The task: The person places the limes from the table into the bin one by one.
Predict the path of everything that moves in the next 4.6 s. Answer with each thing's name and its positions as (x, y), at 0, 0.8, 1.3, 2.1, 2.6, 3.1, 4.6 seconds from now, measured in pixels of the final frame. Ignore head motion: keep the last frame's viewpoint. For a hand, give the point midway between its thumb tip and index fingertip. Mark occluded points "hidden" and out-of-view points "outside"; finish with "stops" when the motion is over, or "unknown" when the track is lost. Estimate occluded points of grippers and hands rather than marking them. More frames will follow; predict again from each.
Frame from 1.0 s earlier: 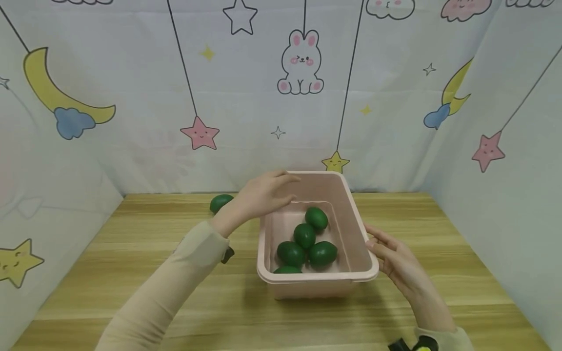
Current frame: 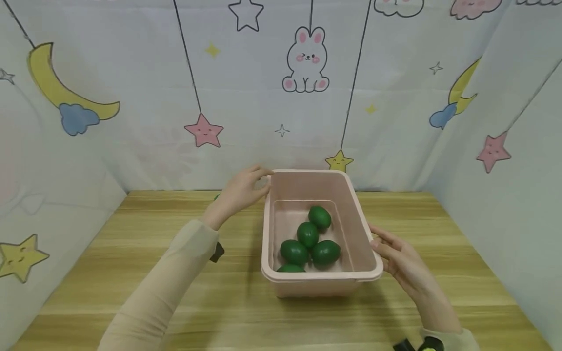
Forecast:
left hand: (269, 180) (253, 180) (243, 183) (234, 194) (232, 197) stops

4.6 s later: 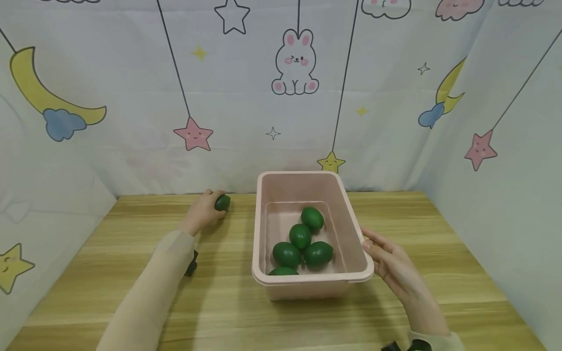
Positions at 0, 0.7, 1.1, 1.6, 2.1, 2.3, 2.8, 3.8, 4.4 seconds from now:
green lime: (220, 204) (224, 200) (226, 196) (231, 189) (238, 183) (241, 181) (251, 179) (275, 183) (284, 188)
left hand: (223, 201) (226, 197) (228, 194) (233, 187) (241, 181) (244, 180) (254, 177) (277, 184) (286, 189)

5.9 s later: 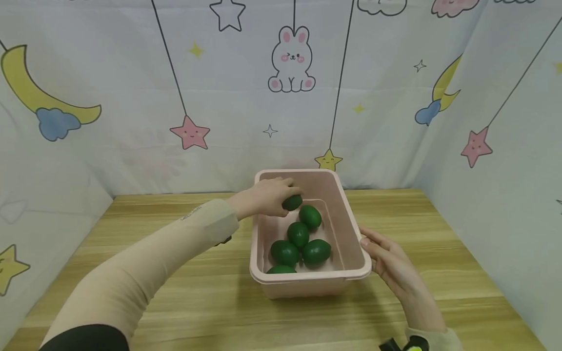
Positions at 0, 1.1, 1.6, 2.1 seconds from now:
green lime: (292, 201) (278, 226) stops

